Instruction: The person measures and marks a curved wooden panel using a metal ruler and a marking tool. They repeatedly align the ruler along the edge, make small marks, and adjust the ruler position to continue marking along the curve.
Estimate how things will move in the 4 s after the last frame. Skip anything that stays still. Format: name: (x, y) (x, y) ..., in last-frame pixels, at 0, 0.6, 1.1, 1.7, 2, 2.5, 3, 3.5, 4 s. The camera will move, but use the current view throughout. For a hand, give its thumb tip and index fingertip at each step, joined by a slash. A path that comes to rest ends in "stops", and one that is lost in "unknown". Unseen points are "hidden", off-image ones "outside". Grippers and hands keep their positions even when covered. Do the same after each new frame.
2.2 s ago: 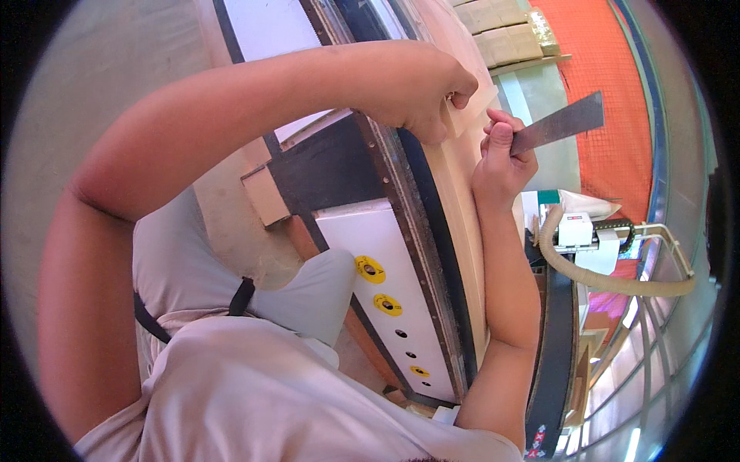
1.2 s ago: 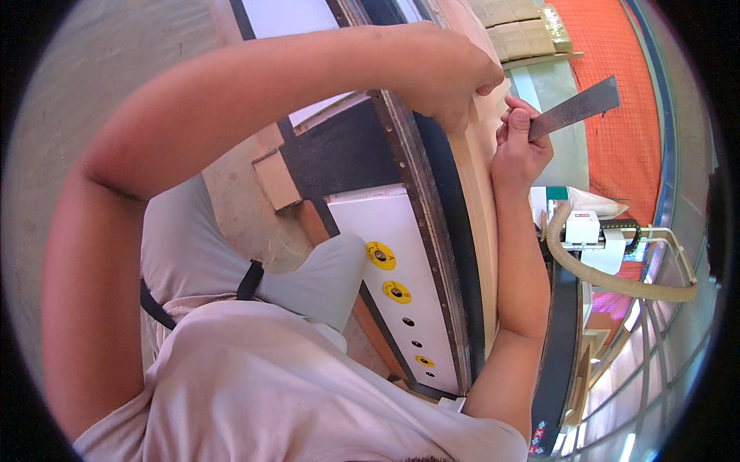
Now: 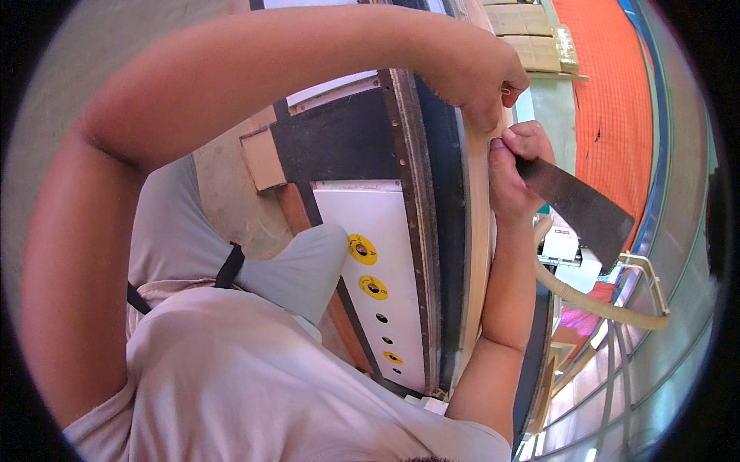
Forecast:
flat metal scraper blade with dark handle: (572, 202) (585, 173) (585, 182) (591, 171) (596, 167) (593, 159) (586, 153) (577, 146) (506, 124)
left hand: (482, 121)/(490, 98) (478, 110)/(491, 98) (478, 127)/(488, 101) (475, 119)/(491, 100) (478, 120)/(491, 100) (476, 119)/(491, 101) (476, 118)/(486, 94) (470, 120)/(479, 86) (462, 116)/(473, 83)
right hand: (492, 135)/(503, 140) (517, 143)/(525, 121) (522, 144)/(525, 123) (525, 142)/(527, 122) (526, 139)/(528, 119) (524, 137)/(525, 116) (520, 135)/(521, 116) (512, 133)/(515, 116) (491, 136)/(492, 115)

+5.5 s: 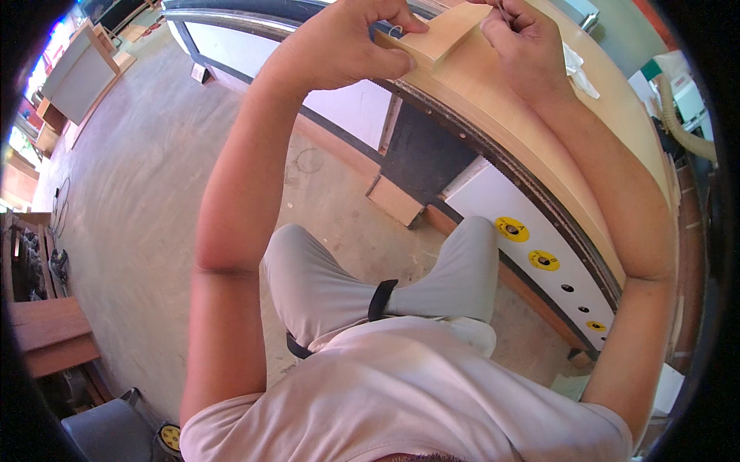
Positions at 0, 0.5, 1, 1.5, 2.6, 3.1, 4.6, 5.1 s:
flat metal scraper blade with dark handle: (503, 9) (501, 0) outside (439, 97) (564, 16) (493, 108) (549, 25) (477, 98)
left hand: (403, 63)/(411, 35) (403, 62)/(416, 34) (412, 61)/(412, 33) (422, 65)/(423, 36) (420, 59)/(436, 34) (431, 59)/(432, 33) (434, 68)/(444, 61) (459, 106)/(460, 114)
right hand: (489, 24)/(469, 9) (488, 24)/(469, 9) (485, 20)/(468, 4) (462, 72)/(444, 46) (501, 25)/(491, 8) (474, 70)/(461, 49) (485, 38)/(493, 26) (476, 81)/(472, 57)

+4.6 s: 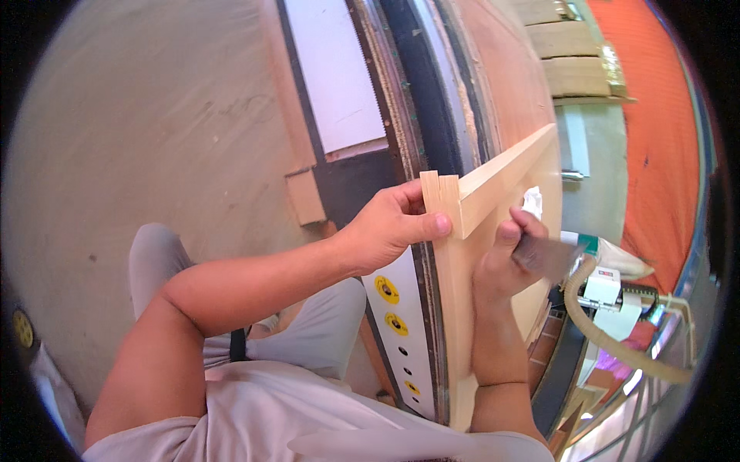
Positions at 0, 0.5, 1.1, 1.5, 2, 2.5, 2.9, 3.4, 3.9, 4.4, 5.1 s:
flat metal scraper blade with dark handle: (547, 256) (452, 234) (472, 138) (438, 152) (426, 173) (426, 179) (425, 179) (427, 176) (432, 173) (429, 168) (423, 179)
left hand: (454, 218)/(457, 186) (435, 229)/(427, 221) (449, 236)/(397, 216) (484, 219)/(437, 203) (471, 210)/(454, 212) stops
right hand: (503, 218)/(516, 209) (463, 220)/(479, 205) (516, 150)/(469, 165) (484, 154)/(453, 174) (476, 171)/(459, 173) (478, 172)/(461, 170) (480, 172)/(462, 170) (478, 166)/(458, 169) (480, 162)/(460, 171) (477, 158)/(453, 171) (473, 169)/(453, 171)

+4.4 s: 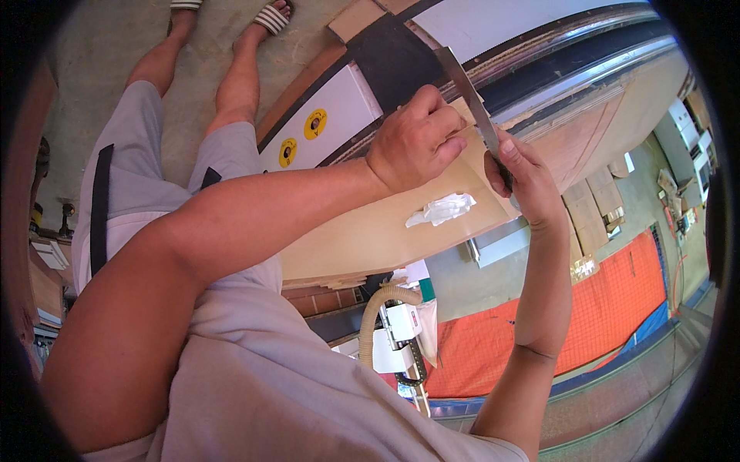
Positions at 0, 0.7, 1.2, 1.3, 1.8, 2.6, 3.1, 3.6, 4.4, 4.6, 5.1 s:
flat metal scraper blade with dark handle: (474, 102) (462, 100) (463, 100) (461, 101) (460, 100) (456, 97) (461, 93) (494, 90) (465, 99) stops
left hand: (459, 144)/(457, 129) (459, 146)/(454, 133) (459, 146)/(453, 133) (459, 146)/(453, 134) (459, 146)/(452, 135) (460, 146)/(454, 136) (460, 145)/(462, 131) (465, 143)/(457, 129) (466, 146)/(456, 92) (464, 144)/(467, 87) (460, 143)/(472, 101)
right hand: (503, 134)/(475, 122) (493, 134)/(474, 123) (490, 137)/(475, 128) (489, 137)/(474, 128) (485, 139)/(472, 134) (481, 134)/(475, 138) (485, 130)/(475, 128) (516, 131)/(491, 131) (490, 160)/(495, 157) stops

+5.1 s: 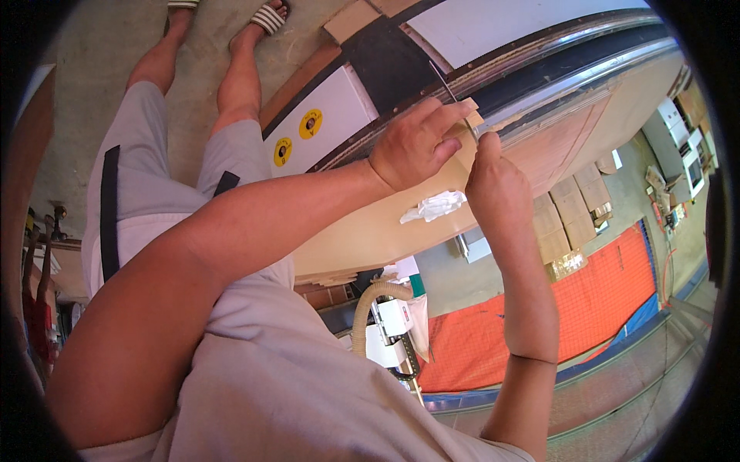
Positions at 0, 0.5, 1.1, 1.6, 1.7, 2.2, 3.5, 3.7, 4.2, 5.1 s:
flat metal scraper blade with dark handle: (456, 100) (455, 102) (452, 108) (494, 99) (480, 102) (458, 110) (459, 113) (457, 112) (455, 110) (472, 110)
left hand: (455, 145)/(467, 107) (456, 143)/(471, 113) (456, 142)/(468, 122) (448, 122)/(432, 72) (452, 115)/(440, 86) (467, 122)/(467, 118) (472, 135)/(471, 127) (468, 126)/(470, 127) (481, 127)/(466, 132) (465, 115)/(467, 124)
right hand: (481, 160)/(486, 155) (481, 163)/(485, 155) (480, 166)/(484, 158) (505, 141)/(491, 136) (499, 139)/(484, 133) (485, 143)/(471, 135) (483, 150)/(471, 145) (483, 149)/(470, 145) (484, 150)/(473, 145) (494, 142)/(473, 138)

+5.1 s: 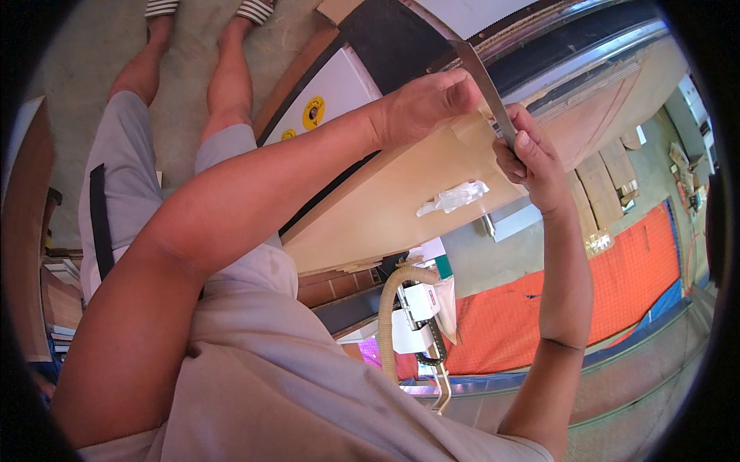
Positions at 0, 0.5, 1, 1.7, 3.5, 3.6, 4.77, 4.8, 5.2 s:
flat metal scraper blade with dark handle: (488, 90) (466, 87) (459, 84) (474, 85) (475, 88) (473, 90) (444, 104) (442, 105) (436, 100)
left hand: (479, 100)/(483, 107) (500, 102)/(481, 116) (497, 105)/(478, 111) (477, 109)/(485, 108) (469, 123)/(482, 117) (470, 127)/(480, 123) (487, 139)/(466, 126) (485, 138)/(464, 127) (471, 130)/(456, 127)
right hand: (518, 130)/(492, 124) (502, 134)/(487, 124) (503, 132)/(489, 124) (507, 126)/(489, 99) (517, 123)/(491, 109) (512, 127)/(488, 110) (489, 140)/(478, 121) (488, 140)/(476, 124) (481, 135)/(474, 117)

